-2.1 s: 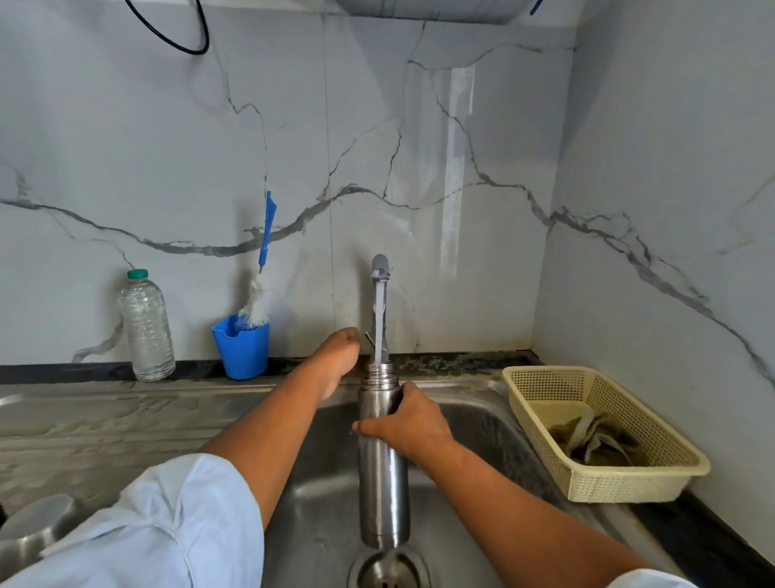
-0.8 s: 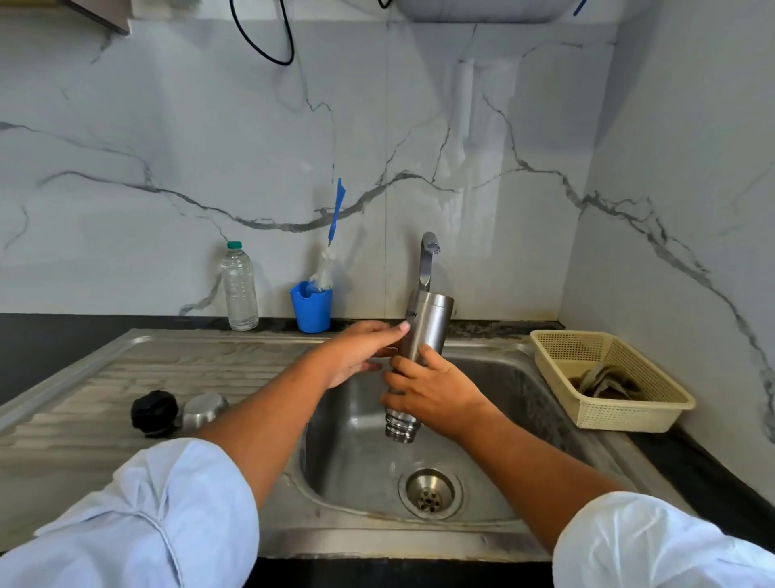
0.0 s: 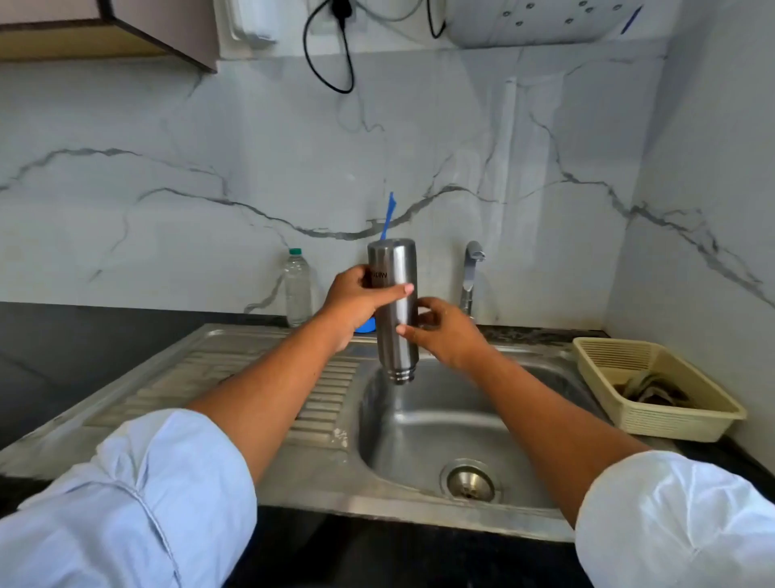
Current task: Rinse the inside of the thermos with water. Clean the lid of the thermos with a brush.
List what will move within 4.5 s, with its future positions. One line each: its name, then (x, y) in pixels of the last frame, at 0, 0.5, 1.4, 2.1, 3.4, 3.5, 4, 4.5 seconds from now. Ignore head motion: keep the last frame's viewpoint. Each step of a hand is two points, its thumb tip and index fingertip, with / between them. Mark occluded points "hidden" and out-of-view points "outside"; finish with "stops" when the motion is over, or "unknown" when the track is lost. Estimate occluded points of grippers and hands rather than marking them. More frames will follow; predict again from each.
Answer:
stainless steel thermos: (395, 309) (222, 277) (152, 372) stops
black thermos lid: (236, 393) (236, 393) (236, 393) (236, 393) (368, 334) (377, 335) (372, 336) (361, 331)
blue and white bottle brush: (387, 221) (387, 221) (387, 221) (387, 221) (387, 221) (387, 221) (387, 221) (377, 251)
left hand: (411, 288)/(391, 274) (240, 251)/(215, 233) (171, 340)/(137, 329) (206, 355)/(196, 355) (382, 355)/(359, 329) (391, 352)/(377, 331) (378, 333)/(369, 329) (362, 325)/(357, 325)
right hand: (397, 329)/(413, 303) (225, 301)/(247, 266) (226, 375)/(244, 346) (227, 385)/(233, 360) (357, 337)/(366, 311) (368, 333)/(376, 310) (399, 265)/(396, 266) (374, 220)/(393, 227)

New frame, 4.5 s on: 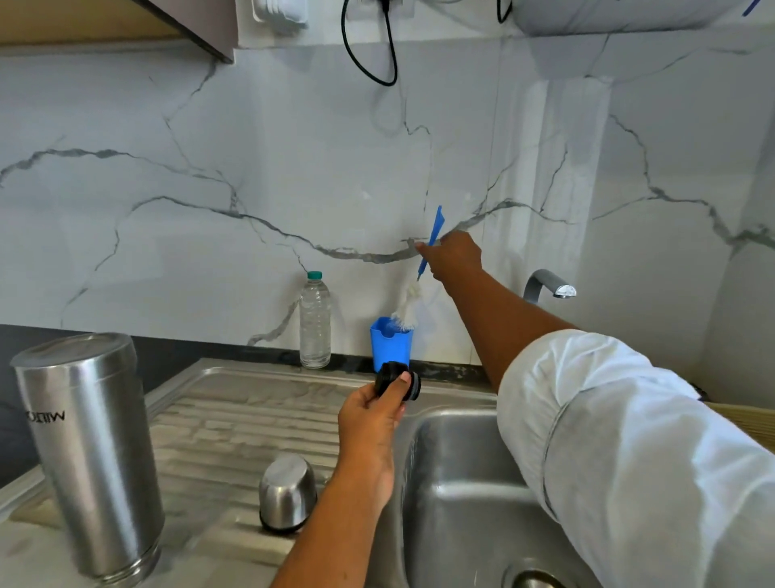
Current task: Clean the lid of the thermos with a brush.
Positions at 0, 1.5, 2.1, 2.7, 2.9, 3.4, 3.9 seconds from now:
black thermos lid: (397, 382) (397, 382) (399, 378) (434, 402) (424, 398) (402, 393) (401, 386)
blue and white bottle brush: (418, 279) (410, 247) (437, 221) (533, 436) (538, 478) (536, 414) (501, 396)
left hand: (407, 382)/(397, 379) (406, 382)/(399, 381) (407, 380)/(404, 378) (448, 404)/(439, 397) (438, 401)/(424, 392) (417, 389)/(402, 388) (414, 386)/(402, 382)
right hand: (415, 240)/(436, 249) (420, 201)/(427, 201) (442, 178)/(452, 177) (550, 396)/(531, 385) (558, 400)/(532, 438) (548, 454)/(536, 437) (519, 480)/(507, 439)

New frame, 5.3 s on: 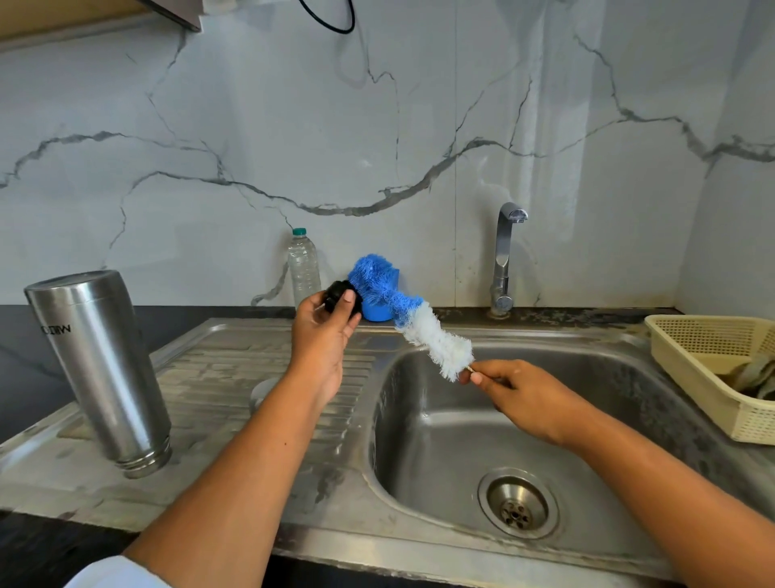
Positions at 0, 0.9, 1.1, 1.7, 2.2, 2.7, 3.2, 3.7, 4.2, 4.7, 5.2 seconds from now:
black thermos lid: (341, 298) (353, 303) (358, 308) (355, 305) (359, 292) (360, 297) (375, 314) (375, 297) (344, 309) (355, 315) (346, 317)
blue and white bottle brush: (451, 352) (458, 348) (452, 348) (446, 343) (458, 335) (469, 356) (473, 363) (476, 352) (456, 366) (456, 367) (464, 368)
left hand: (351, 297)/(339, 294) (369, 313)/(351, 282) (374, 322)/(359, 286) (358, 295)/(360, 304) (354, 290)/(364, 293) (364, 306)/(362, 293) (379, 323)/(377, 308) (363, 295)/(384, 300) (325, 293)/(353, 312) (335, 301)/(360, 323) (334, 302)/(354, 325)
right hand: (475, 374)/(454, 377) (481, 365)/(474, 380) (473, 367)/(471, 386) (470, 360)/(471, 381) (482, 355)/(474, 373) (481, 369)/(468, 394) (486, 375)/(474, 401) (489, 365)/(475, 390) (472, 377)/(463, 405) (470, 378)/(462, 408) (480, 381)/(470, 408)

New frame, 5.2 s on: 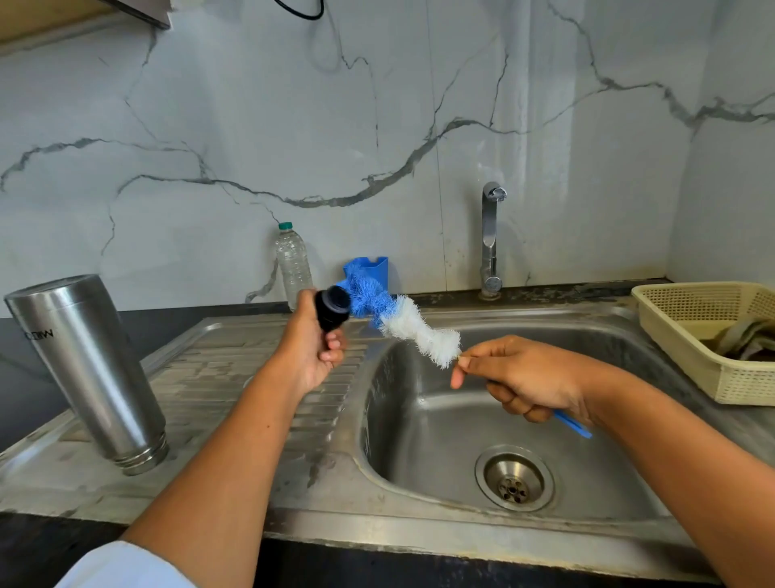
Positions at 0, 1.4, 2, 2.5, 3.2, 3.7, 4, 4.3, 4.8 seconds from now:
black thermos lid: (332, 307) (337, 309) (324, 309) (348, 309) (349, 308) (334, 309) (326, 303) (348, 303) (335, 300)
blue and white bottle brush: (447, 349) (429, 341) (431, 348) (437, 340) (437, 339) (439, 348) (440, 349) (446, 347) (449, 335)
left hand: (319, 293)/(341, 314) (318, 289)/(349, 309) (310, 293)/(340, 309) (329, 290)/(360, 309) (329, 289)/(365, 307) (318, 295)/(353, 308) (309, 292)/(344, 302) (324, 284)/(363, 295) (336, 292)/(338, 289)
right hand: (463, 361)/(455, 387) (447, 352)/(432, 374) (448, 358)/(436, 384) (454, 351)/(442, 376) (452, 350)/(441, 375) (455, 358)/(445, 384) (456, 359)/(447, 386) (462, 356)/(451, 381) (467, 344)/(455, 368)

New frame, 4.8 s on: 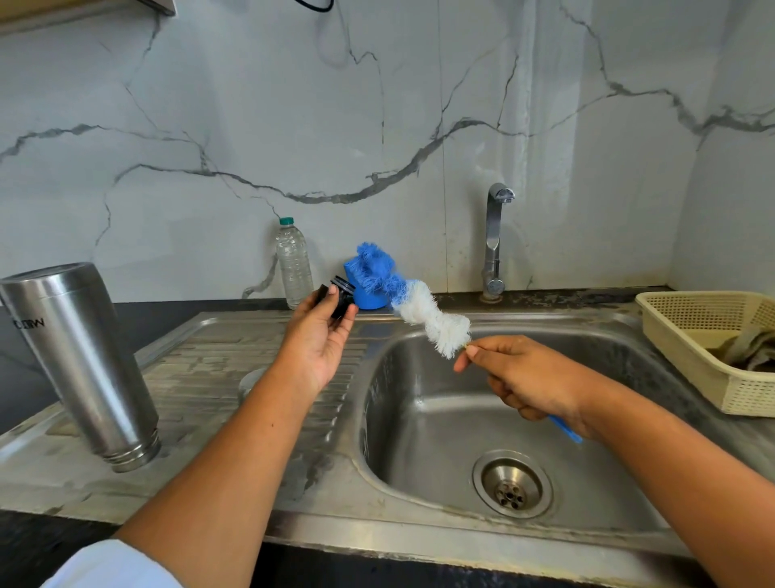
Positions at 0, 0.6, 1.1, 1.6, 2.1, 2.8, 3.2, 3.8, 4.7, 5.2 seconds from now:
black thermos lid: (337, 297) (370, 300) (343, 292) (369, 303) (339, 287) (348, 284) (341, 290) (331, 293) (333, 295) (356, 293)
blue and white bottle brush: (453, 337) (455, 333) (454, 341) (455, 339) (452, 343) (454, 342) (449, 347) (448, 339) (442, 350) (446, 349)
left hand: (338, 290)/(340, 287) (367, 302)/(369, 291) (349, 295)/(345, 280) (367, 309)/(367, 293) (340, 289)/(342, 277) (344, 288)/(349, 274) (345, 294)/(340, 284) (342, 294)/(326, 289) (354, 305)/(328, 282) (353, 312)/(354, 276)
right hand: (472, 347)/(459, 370) (469, 346)/(458, 370) (471, 353)/(460, 378) (468, 352)/(457, 380) (468, 354)/(457, 382) (469, 356)/(457, 383) (465, 361)/(455, 388) (473, 345)/(460, 375) (464, 360)/(453, 386) (467, 358)/(455, 386)

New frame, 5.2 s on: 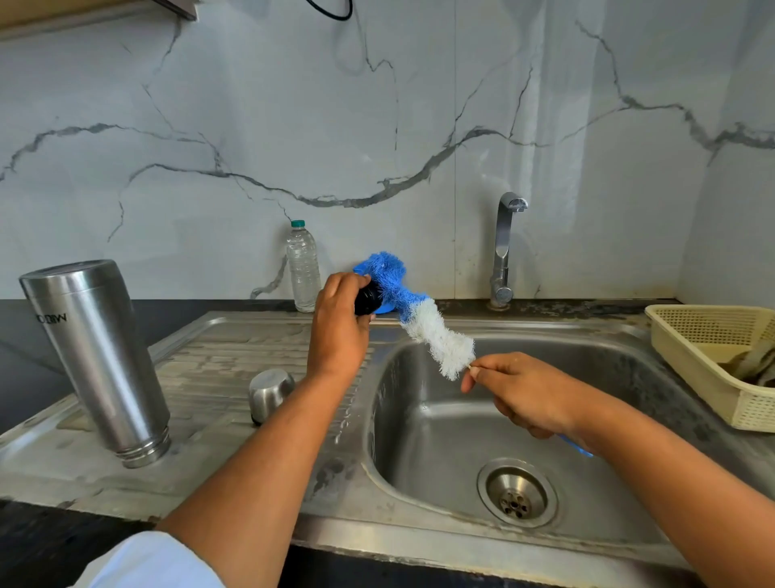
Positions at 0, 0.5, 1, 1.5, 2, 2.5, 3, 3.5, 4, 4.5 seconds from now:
black thermos lid: (367, 297) (353, 297) (347, 287) (349, 295) (354, 297) (355, 298) (357, 287) (341, 300) (356, 306) (338, 301)
left hand: (363, 316)/(365, 281) (370, 305)/(347, 285) (357, 296)/(348, 292) (361, 307)/(342, 296) (370, 310)/(345, 298) (372, 312)/(345, 294) (346, 277)/(372, 289) (330, 286)/(355, 313) (350, 294)/(369, 326) (322, 289)/(351, 309)

